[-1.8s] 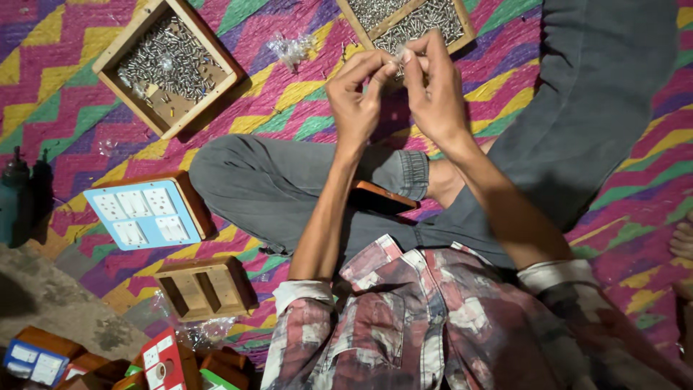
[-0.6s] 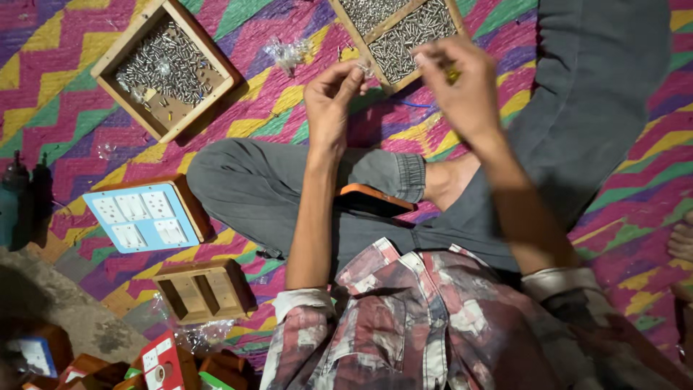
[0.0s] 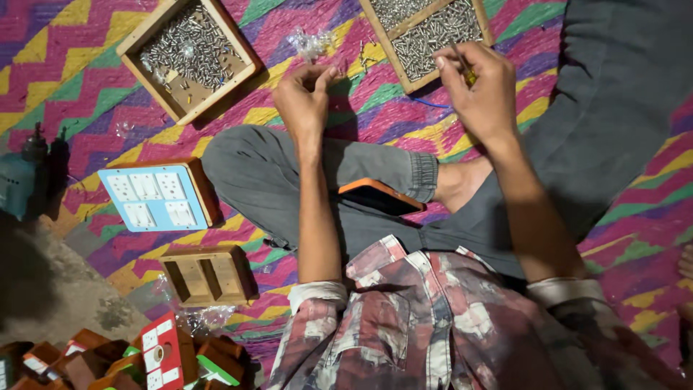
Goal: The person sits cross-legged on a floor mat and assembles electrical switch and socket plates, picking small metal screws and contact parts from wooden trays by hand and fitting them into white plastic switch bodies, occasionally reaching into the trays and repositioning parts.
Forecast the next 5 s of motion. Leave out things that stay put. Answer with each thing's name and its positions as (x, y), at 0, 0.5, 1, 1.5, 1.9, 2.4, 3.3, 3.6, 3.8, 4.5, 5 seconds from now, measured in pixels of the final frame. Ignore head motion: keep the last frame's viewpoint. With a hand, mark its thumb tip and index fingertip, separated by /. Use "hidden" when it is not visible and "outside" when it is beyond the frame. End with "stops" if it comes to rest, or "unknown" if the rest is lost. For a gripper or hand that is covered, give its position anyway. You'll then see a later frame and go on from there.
small yellow-handled screwdriver: (467, 70) (467, 66) (467, 67) (467, 68) (467, 68) (467, 66) (470, 63) (469, 61) (475, 60) (447, 74) (431, 75)
small clear plastic screw packet: hidden hidden hidden hidden hidden hidden hidden hidden hidden (353, 78) (395, 75)
left hand: (331, 68)/(328, 67) (339, 71)/(338, 70) (340, 70)/(339, 58) (339, 63)/(341, 60) (333, 62)/(336, 62) (336, 58)/(341, 61) (314, 55)/(297, 38) (313, 54)/(293, 43) (313, 57)/(290, 52) (347, 69)/(340, 66) (395, 76)/(387, 68)
right hand: (441, 59)/(442, 57) (442, 54)/(442, 52) (442, 52)/(443, 49) (441, 53)/(442, 50) (441, 52)/(442, 50) (440, 52)/(442, 49) (444, 52)/(445, 48) (444, 48)/(446, 44) (448, 46)/(449, 41) (420, 72)/(420, 58) (403, 87)/(413, 73)

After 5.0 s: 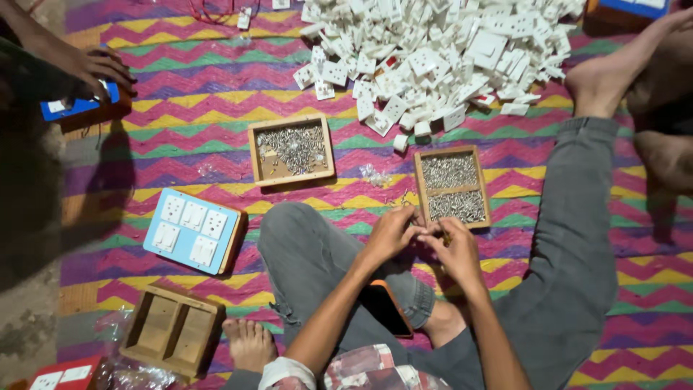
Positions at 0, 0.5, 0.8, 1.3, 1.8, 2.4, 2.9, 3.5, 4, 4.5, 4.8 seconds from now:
small yellow-handled screwdriver: (445, 238) (462, 221) (460, 217) hidden hidden hidden (449, 249) (452, 247) (454, 245) (460, 240) (452, 239)
small clear plastic screw packet: (420, 227) (436, 213) (439, 211) (424, 200) (433, 220) (438, 232) (430, 230) (422, 222) (413, 205) (430, 223) (429, 226)
left hand: (421, 228)/(417, 221) (437, 215)/(436, 210) (438, 215)/(437, 211) (423, 195)/(421, 189) (426, 216)/(421, 211) (426, 229)/(425, 224) (423, 230)/(426, 219) (418, 225)/(419, 219) (411, 214)/(410, 208) (429, 232)/(429, 225) (427, 232)/(426, 223)
right hand: (423, 238)/(432, 231) (442, 216)/(443, 209) (440, 212)/(442, 211) (446, 203)/(439, 203) (440, 233)/(442, 212) (439, 242)/(437, 228) (436, 235)/(441, 236) (526, 217)/(523, 223) (435, 234)/(437, 225) (440, 228)/(440, 227) (437, 225)/(445, 222)

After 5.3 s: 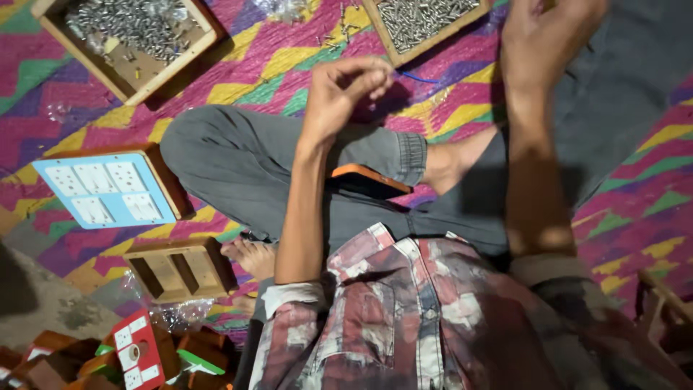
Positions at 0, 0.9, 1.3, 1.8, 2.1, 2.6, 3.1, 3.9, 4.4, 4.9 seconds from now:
small yellow-handled screwdriver: (431, 49) (452, 37) (445, 32) (436, 42) (440, 39) (439, 52) (442, 10) (434, 22) stops
small clear plastic screw packet: (387, 71) (307, 41) (307, 39) (316, 31) (318, 15) (331, 25) outside hidden hidden hidden
left hand: (380, 74)/(388, 71) (302, 32)/(303, 34) (300, 36)/(307, 42) (311, 35)/(311, 38) (317, 18)/(317, 23) (321, 23)/(316, 29) outside/(321, 5) (206, 12)/(201, 22) (18, 23)/outside unknown
right hand: outside/(542, 3) (427, 27)/(429, 16) (422, 26)/(422, 12) (413, 34)/(413, 22) (413, 29)/(411, 20) (415, 46)/(413, 35) (422, 8)/(428, 4) (405, 18)/(410, 4) outside outside

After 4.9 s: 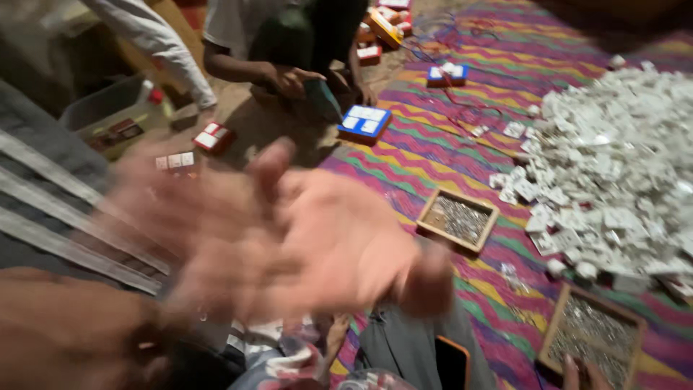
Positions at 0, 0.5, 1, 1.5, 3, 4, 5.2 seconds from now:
small clear plastic screw packet: hidden hidden hidden hidden (567, 380) (569, 383) (580, 388)
left hand: (420, 244)/(229, 273) (555, 215)/(521, 173) (537, 305)/(544, 288) (507, 292)/(524, 282) (563, 369)/(563, 364) (563, 379)/(571, 370) outside
right hand: (566, 336)/(573, 334) (572, 385)/(578, 382) outside outside (568, 389)/(569, 389) outside outside

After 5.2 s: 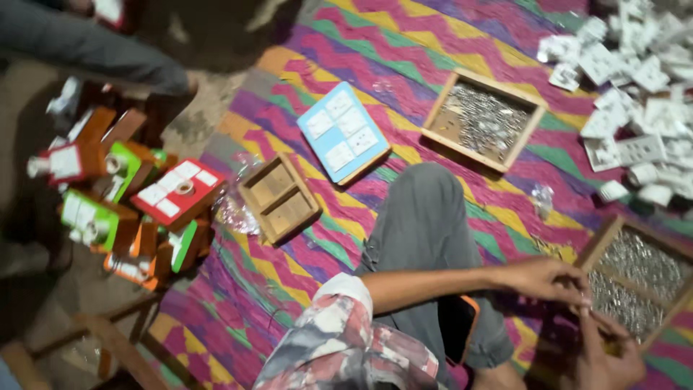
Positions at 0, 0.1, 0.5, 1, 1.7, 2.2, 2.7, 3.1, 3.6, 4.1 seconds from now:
small yellow-handled screwdriver: (610, 343) (605, 335) (600, 333) (605, 331) hidden hidden hidden (641, 377) (594, 358) (577, 346)
small clear plastic screw packet: (585, 300) (583, 299) (579, 296) (587, 300) (588, 292) (590, 298) (582, 319) (568, 303) (577, 313) (555, 303)
left hand: (588, 306)/(592, 299) (591, 303)/(595, 297) (581, 304)/(581, 295) (592, 306)/(593, 298) (587, 291)/(589, 277) (589, 292)/(595, 283) (572, 324)/(595, 315) (572, 294)/(575, 293) (567, 309)/(573, 305) (546, 289)/(550, 288)
right hand: (580, 315)/(588, 315) (581, 308)/(588, 308) (579, 307)/(586, 302) (590, 308)/(588, 306) (599, 304)/(589, 292) (586, 304)/(586, 296) (572, 327)/(566, 326) (633, 355)/(634, 350) (578, 320)/(584, 320) (570, 315)/(575, 322)

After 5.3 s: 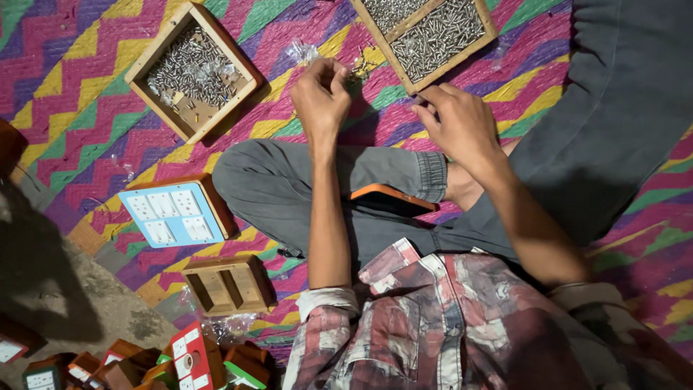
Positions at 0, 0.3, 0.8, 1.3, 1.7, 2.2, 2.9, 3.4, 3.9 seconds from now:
small yellow-handled screwdriver: (427, 104) (432, 102) (435, 98) (448, 101) (470, 92) (462, 99) (451, 93) (453, 91) (444, 90)
small clear plastic screw packet: (346, 76) (284, 63) hidden hidden hidden hidden hidden hidden hidden
small clear plastic screw packet: hidden hidden hidden hidden hidden (335, 62) (407, 92) (412, 89) (398, 89)
left hand: (339, 71)/(340, 70) (278, 68)/(275, 68) (139, 184)/(102, 197) (318, 59)/(304, 41) (323, 61)/(319, 47) (339, 63)/(336, 63) (400, 84)/(399, 79) (403, 85)/(400, 82) (388, 82)/(389, 85)
right hand: (416, 110)/(420, 98) (420, 117)/(428, 110) (428, 116)/(433, 111) (445, 113)/(441, 105) (466, 91)/(452, 86) (437, 94)/(432, 78) (418, 92)/(415, 90) (421, 85)/(418, 86) (413, 82)/(409, 87)

